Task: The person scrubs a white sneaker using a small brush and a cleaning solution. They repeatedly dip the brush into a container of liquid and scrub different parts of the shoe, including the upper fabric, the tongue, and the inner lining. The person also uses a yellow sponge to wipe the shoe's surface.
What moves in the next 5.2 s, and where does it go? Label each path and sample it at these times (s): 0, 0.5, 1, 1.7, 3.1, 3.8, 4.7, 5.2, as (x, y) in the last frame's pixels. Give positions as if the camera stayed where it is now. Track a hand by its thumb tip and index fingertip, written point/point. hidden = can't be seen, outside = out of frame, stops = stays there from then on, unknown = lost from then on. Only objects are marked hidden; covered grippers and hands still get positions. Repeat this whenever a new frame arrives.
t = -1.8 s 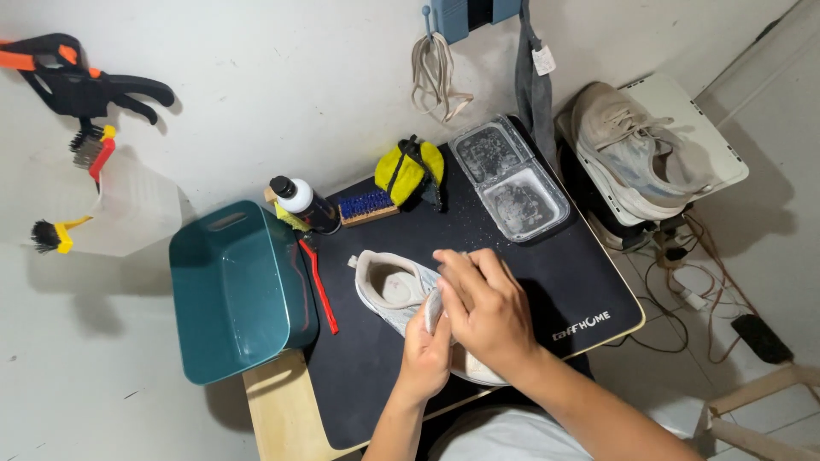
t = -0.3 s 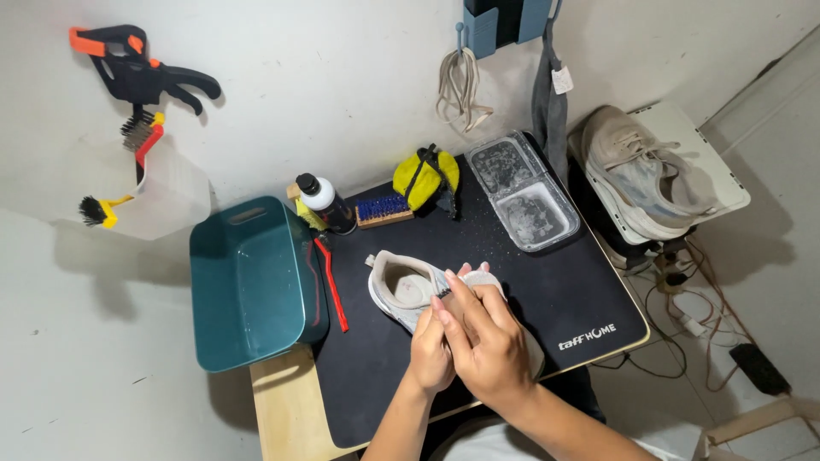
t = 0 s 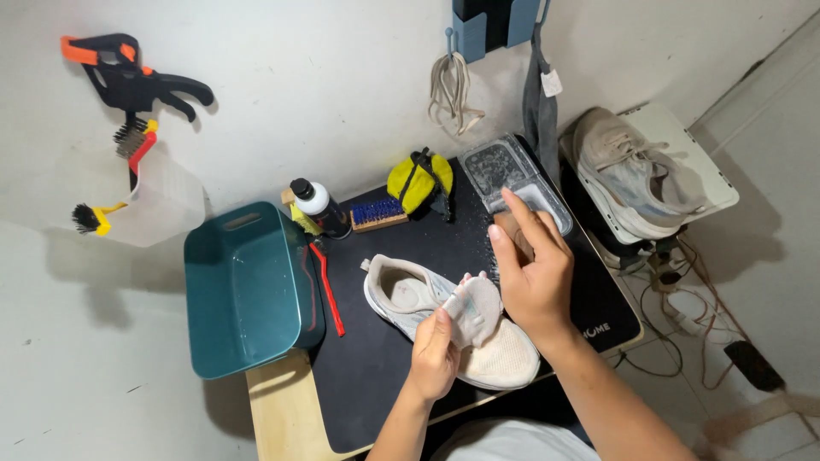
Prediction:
white unlaced sneaker: (451, 320) (442, 315) (441, 317) (436, 315) (430, 312) (438, 311) (452, 315) (450, 318)
wooden brush with black bristles: (510, 239) (481, 323) (472, 252) (464, 307) (453, 277) (472, 342) (505, 260) (488, 263)
left hand: (443, 307)/(472, 282) (440, 310)/(462, 277) (454, 313)/(454, 341) (430, 296)/(467, 272) (442, 303)/(459, 330) (432, 288)/(472, 295) (444, 282)/(477, 296) (460, 303)/(475, 295)
right hand: (498, 228)/(507, 193) (477, 325)/(484, 277) (467, 255)/(479, 216) (462, 314)/(468, 271) (448, 281)/(456, 246) (456, 358)/(450, 324) (500, 252)/(509, 212) (487, 251)/(490, 217)

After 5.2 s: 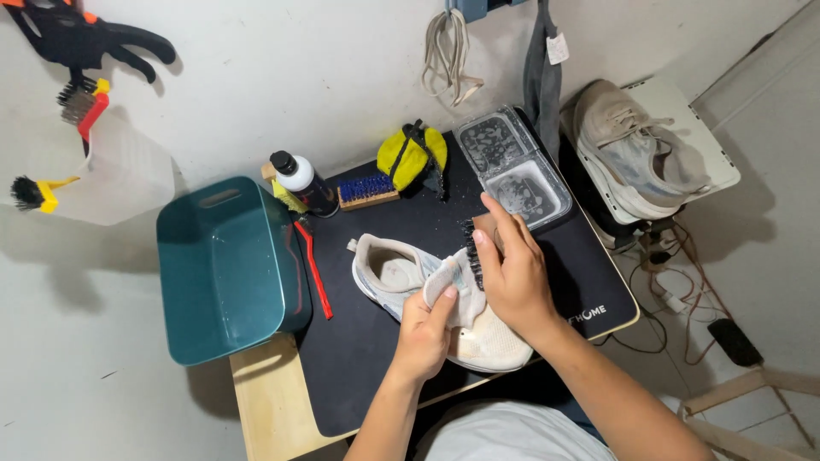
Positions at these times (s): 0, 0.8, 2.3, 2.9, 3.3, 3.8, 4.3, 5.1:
white unlaced sneaker: (442, 303) (429, 294) (423, 297) (425, 296) (427, 296) (430, 296) (432, 293) (435, 291)
wooden brush with black bristles: (483, 246) hidden (460, 259) (452, 276) (469, 270) hidden hidden (454, 313)
left hand: (453, 288)/(469, 279) (459, 290)/(475, 295) (436, 281)/(475, 319) (429, 283)/(464, 295) (432, 275)/(476, 261) (425, 273)/(473, 255) (429, 277)/(476, 256) (422, 272)/(461, 263)
right hand: (483, 234)/(486, 196) (456, 288)/(459, 250) (449, 258)/(458, 218) (449, 276)/(452, 240) (455, 253)/(464, 214) (449, 280)/(459, 245) (434, 279)/(440, 242) (431, 317)/(432, 281)

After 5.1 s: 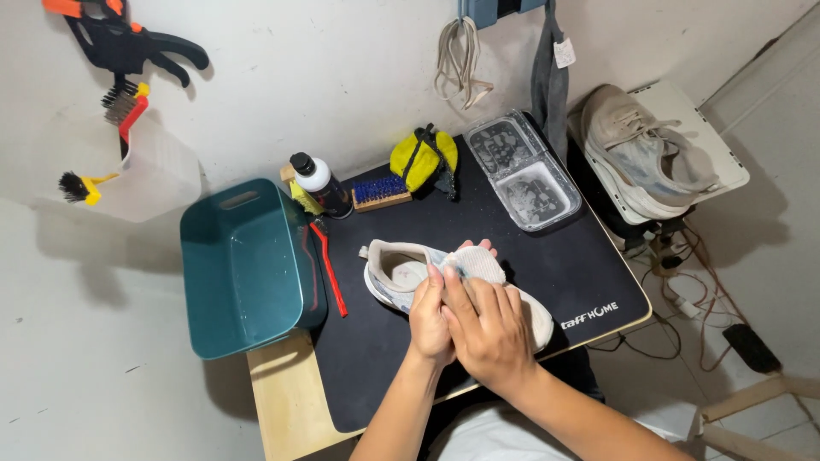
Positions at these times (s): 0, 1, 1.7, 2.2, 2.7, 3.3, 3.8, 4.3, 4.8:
wooden brush with black bristles: (469, 301) (551, 314) (564, 310) (564, 306) (561, 303) (560, 307) (560, 310) (554, 316) (556, 316)
left hand: (435, 266)/(473, 257) (475, 282)/(462, 239) (453, 277)/(436, 274) (449, 283)/(451, 285) (438, 291)/(445, 279) (419, 286)/(417, 287) (418, 280)/(430, 276) (433, 267)/(442, 273) (443, 282)/(454, 267)
right hand: (446, 306)/(446, 270) (550, 307)/(548, 260) (566, 302)/(563, 265) (564, 304)/(567, 267) (560, 305)/(567, 268) (558, 310)/(569, 273) (558, 313)/(570, 275) (552, 316)/(560, 279) (554, 317)/(561, 281)

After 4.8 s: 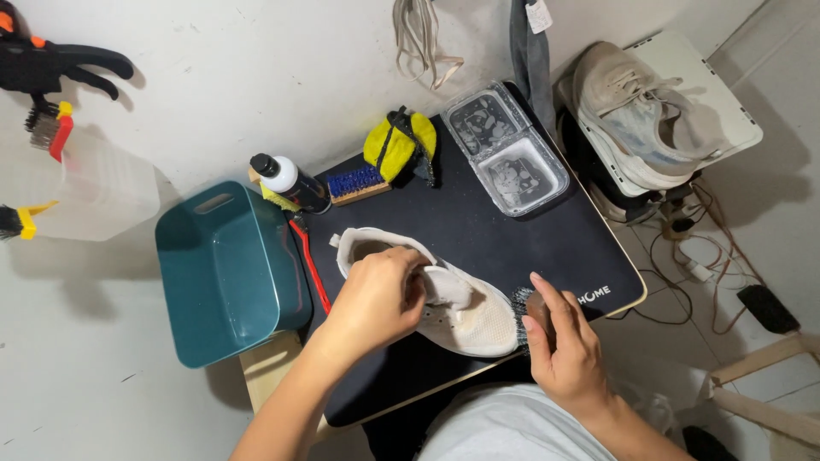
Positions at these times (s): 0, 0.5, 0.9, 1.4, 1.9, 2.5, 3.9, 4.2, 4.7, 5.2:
white unlaced sneaker: (436, 295) (437, 290) (431, 289) (430, 287) (429, 288) (421, 284) (419, 287) stops
wooden brush with black bristles: (533, 318) (537, 315) (543, 256) (553, 258) (550, 245) (507, 162) (527, 153) (524, 157) (526, 157) (515, 164)
left hand: (412, 288)/(425, 270) (465, 326)/(474, 291) (434, 291)/(439, 305) (399, 276)/(430, 262) (415, 295)/(441, 267) (406, 294)/(428, 255) (397, 291)/(435, 268) (397, 291)/(435, 271) stops
right hand: (531, 318)/(538, 279) (533, 320)/(540, 281) (540, 264)/(537, 231) (588, 262)/(594, 296) (548, 263)/(555, 220) (510, 182)/(504, 147) (520, 172)/(547, 142) (517, 175)/(541, 145) (523, 173)/(544, 143) (518, 178)/(528, 151)

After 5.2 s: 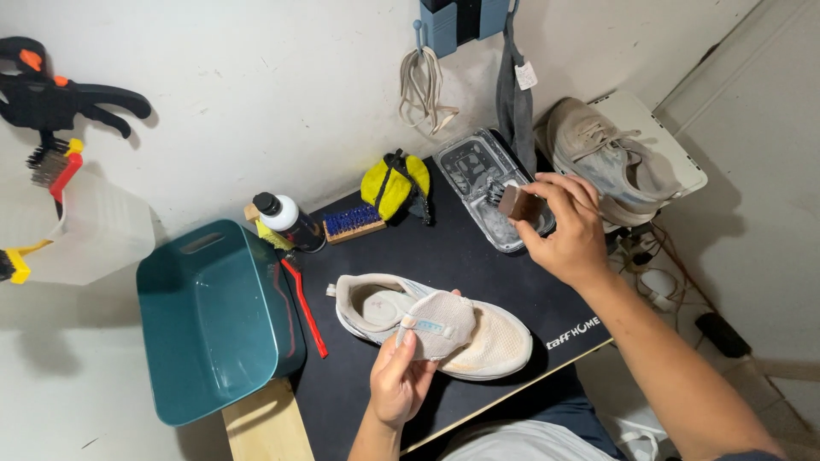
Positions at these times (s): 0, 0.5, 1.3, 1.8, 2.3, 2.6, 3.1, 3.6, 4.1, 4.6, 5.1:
white unlaced sneaker: (436, 327) (436, 326) (434, 326) (439, 323) (436, 322) (411, 322) (410, 322) (404, 322) (406, 323) (419, 327) (416, 326)
wooden brush with black bristles: (516, 202) (524, 198) (518, 201) (533, 192) (525, 216) (438, 372) (423, 385) (426, 351) (421, 323) (426, 292) (430, 312)
left hand: (412, 330)/(452, 308) (413, 330)/(449, 308) (422, 325)/(434, 292) (408, 320)/(437, 289) (404, 321)/(434, 289) (394, 323)/(436, 286) (392, 322)/(431, 289) (395, 323)/(440, 295) (393, 322)/(431, 286) (405, 332)/(441, 297) (400, 332)/(438, 302)
right hand: (518, 215)/(528, 191) (519, 211)/(537, 188) (519, 219)/(537, 191) (528, 209)/(549, 184) (537, 216)/(516, 208) (442, 390)/(427, 350) (423, 410)/(414, 367) (417, 373)/(412, 330) (411, 340)/(413, 302) (418, 303)/(422, 273) (426, 322)/(428, 292)

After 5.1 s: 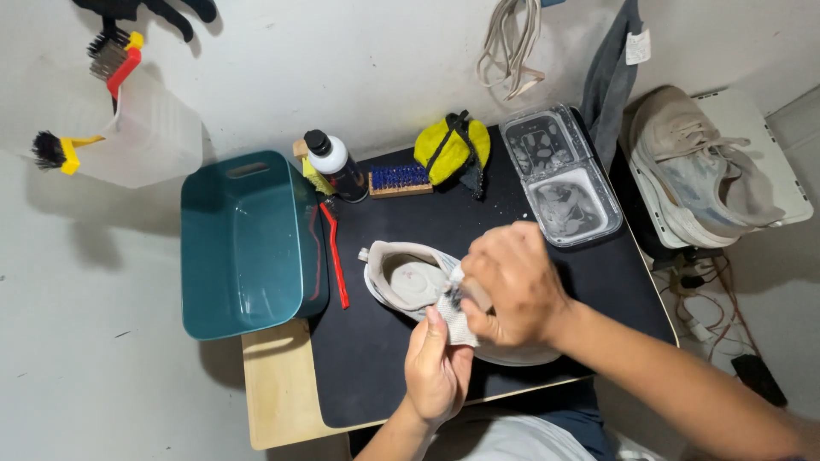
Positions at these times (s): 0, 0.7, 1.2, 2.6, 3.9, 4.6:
white unlaced sneaker: (448, 303) (443, 301) (445, 302) (466, 306) (461, 307) (450, 296)
wooden brush with black bristles: (470, 295) (469, 316) (469, 288) (532, 259) (494, 285) (475, 350)
left hand: (431, 306)/(477, 284) (434, 308)/(459, 272) (438, 308)/(464, 315) (424, 299)/(465, 275) (479, 319)/(467, 346) (473, 319)/(464, 337)
right hand: (463, 303)/(470, 271) (458, 331)/(466, 295) (457, 300)/(466, 270) (539, 260)/(529, 257) (487, 296)/(491, 268) (470, 353)/(468, 316)

